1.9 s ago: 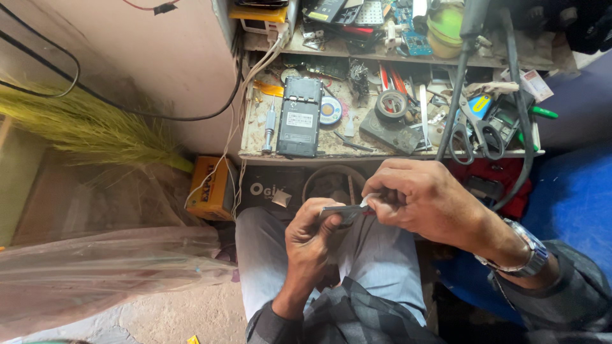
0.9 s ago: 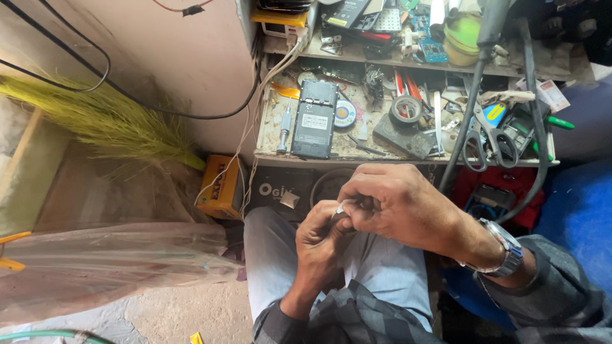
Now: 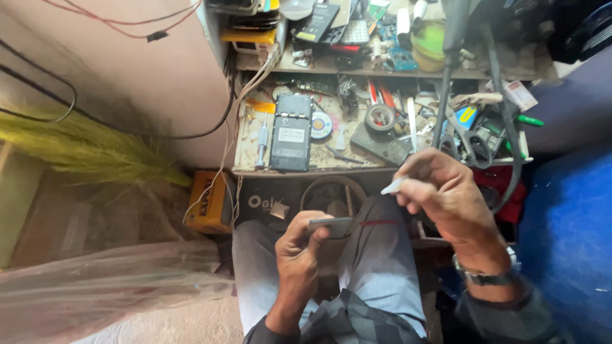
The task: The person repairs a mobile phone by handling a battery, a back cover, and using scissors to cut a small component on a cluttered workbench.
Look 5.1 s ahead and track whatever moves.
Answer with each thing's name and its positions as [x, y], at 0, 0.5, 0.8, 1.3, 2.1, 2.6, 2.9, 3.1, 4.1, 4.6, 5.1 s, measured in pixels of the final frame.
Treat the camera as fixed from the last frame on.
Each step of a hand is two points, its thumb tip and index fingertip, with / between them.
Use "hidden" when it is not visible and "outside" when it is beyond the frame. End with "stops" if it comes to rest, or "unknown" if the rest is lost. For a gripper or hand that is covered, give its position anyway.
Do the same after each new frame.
flat grey phone battery: [331, 227] [318, 224] [318, 225] [314, 224] [302, 221] [314, 227] [318, 234] [317, 237] [314, 239] [314, 242] [317, 273]
small white glue tube: [393, 187] [388, 141] hidden hidden [383, 145] stops
thin black plastic battery strip: [349, 161] [349, 161] [349, 161] [342, 184] [329, 227] [342, 218] [319, 226] [312, 233] [311, 235] [312, 238] [318, 268]
left hand: [329, 229]/[329, 223] [314, 227]/[315, 220] [316, 226]/[316, 216] [317, 225]/[312, 216] [319, 226]/[305, 216] [312, 229]/[311, 221] [318, 236]/[320, 226] [317, 238]/[319, 227] [318, 245]/[320, 232] [320, 245]/[320, 234] [323, 279]/[317, 259]
right hand: [401, 184]/[396, 175] [391, 144]/[399, 139] [357, 161]/[360, 157] [355, 161]/[360, 157] [342, 239]/[343, 226] [357, 227]/[358, 214] [340, 230]/[334, 215] [338, 235]/[330, 220] [335, 239]/[330, 226] [333, 241]/[327, 228] [343, 269]/[335, 257]

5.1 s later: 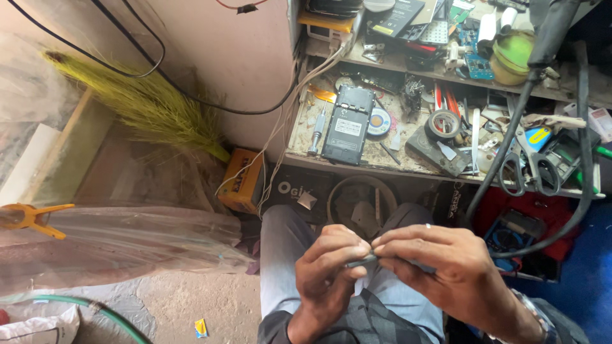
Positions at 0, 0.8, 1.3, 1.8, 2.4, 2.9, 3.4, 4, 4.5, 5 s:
flat grey phone battery: [361, 263] [361, 274] [353, 269] [356, 265] [354, 259] [351, 256] [351, 253] [352, 248] [353, 248] [356, 259]
thin black plastic battery strip: [365, 258] [367, 267] [359, 266] [358, 263] [355, 257] [354, 253] [351, 248] [352, 241] [354, 244] [355, 256]
left hand: [367, 270]/[363, 250] [364, 286]/[358, 266] [342, 281]/[342, 263] [354, 270]/[349, 256] [350, 264]/[346, 251] [347, 257]/[345, 247] [343, 251]/[342, 242] [344, 245]/[343, 236] [347, 247]/[344, 240] [349, 260]/[342, 244]

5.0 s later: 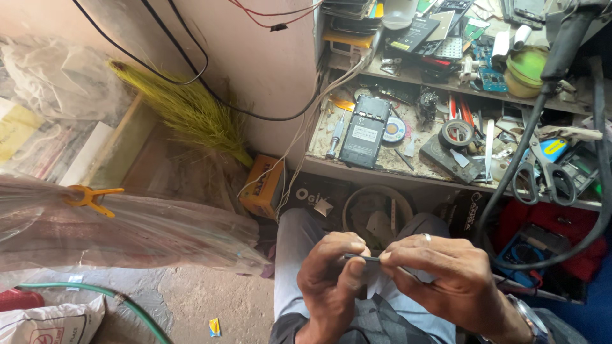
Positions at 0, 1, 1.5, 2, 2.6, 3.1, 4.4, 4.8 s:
flat grey phone battery: [368, 261] outside outside outside outside outside outside outside
thin black plastic battery strip: [368, 258] [379, 322] outside outside outside outside outside outside
left hand: [362, 262]/[356, 246] [365, 338]/[363, 319] outside outside outside outside outside outside
right hand: [388, 272]/[389, 257] [403, 332]/[393, 322] outside outside outside outside stops

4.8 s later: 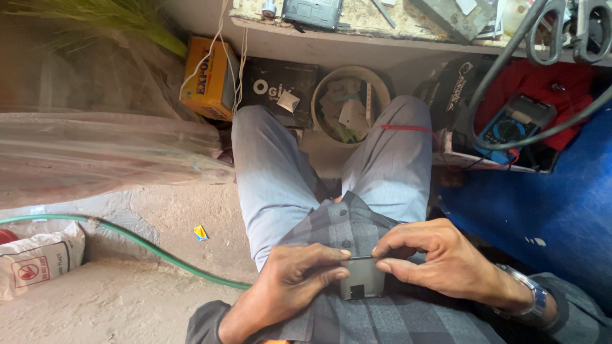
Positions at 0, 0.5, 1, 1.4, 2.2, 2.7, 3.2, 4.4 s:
thin black plastic battery strip: [361, 257] [361, 257] [358, 259] [360, 257] [359, 256] [360, 256] [359, 260] [367, 269]
left hand: [345, 276]/[345, 257] [344, 263]/[344, 254] [343, 268]/[342, 258] [347, 275]/[344, 258] [349, 269]/[350, 257] [347, 269]/[347, 256] [346, 271]/[346, 258] [365, 279]/[360, 266]
right hand: [385, 269]/[378, 255] [384, 268]/[378, 255] [382, 269]/[376, 256] [383, 267]/[376, 255] [382, 265]/[378, 255] [380, 265]/[373, 249] [381, 268]/[376, 256] [387, 277]/[384, 271]

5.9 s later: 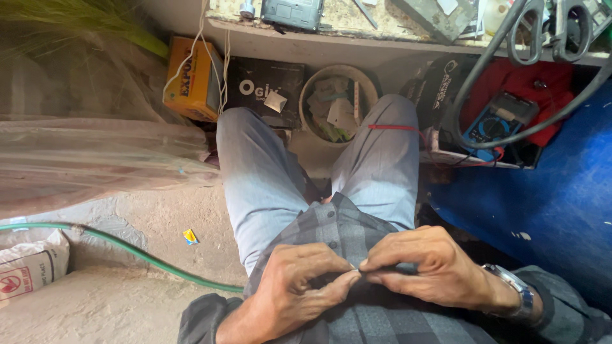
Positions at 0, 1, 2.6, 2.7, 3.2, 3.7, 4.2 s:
flat grey phone battery: [360, 273] [351, 286] hidden hidden [352, 270] [344, 259] [353, 253]
thin black plastic battery strip: hidden [350, 268] hidden hidden [353, 247] [343, 232] [358, 240]
left hand: [353, 279]/[351, 270] [339, 286]/[331, 272] [349, 281]/[346, 278] [345, 278]/[340, 273] [334, 261]/[327, 251] [326, 244]/[332, 232] [346, 245]/[346, 235]

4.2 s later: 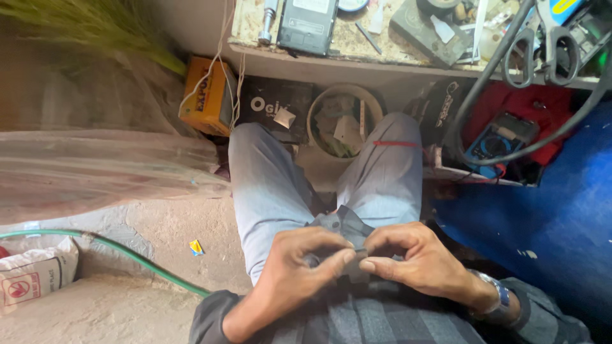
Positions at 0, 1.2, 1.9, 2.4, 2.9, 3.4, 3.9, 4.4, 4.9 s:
flat grey phone battery: [354, 265] [353, 251] [352, 252] [354, 226] [355, 214] [392, 155] [399, 133] [394, 104] [342, 103]
thin black plastic battery strip: [360, 251] hidden [352, 249] [364, 205] [364, 198] [378, 155] hidden hidden hidden
black mobile phone with open back: [308, 14] [308, 14] [308, 14] [308, 14] [308, 14] [308, 14] outside outside outside
left hand: [347, 257]/[347, 247] [342, 262]/[340, 243] [336, 260]/[331, 246] [345, 212]/[344, 205] [345, 197]/[341, 185] [326, 41]/[283, 2] [338, 41]/outside outside [328, 77]/[328, 39]
right hand: [367, 266]/[363, 257] [366, 256]/[363, 242] [372, 256]/[368, 239] [369, 221]/[362, 214] [366, 210]/[358, 200] [410, 160]/[400, 137] [417, 148]/[419, 118] [399, 132]/[409, 89] [348, 142]/[353, 96]

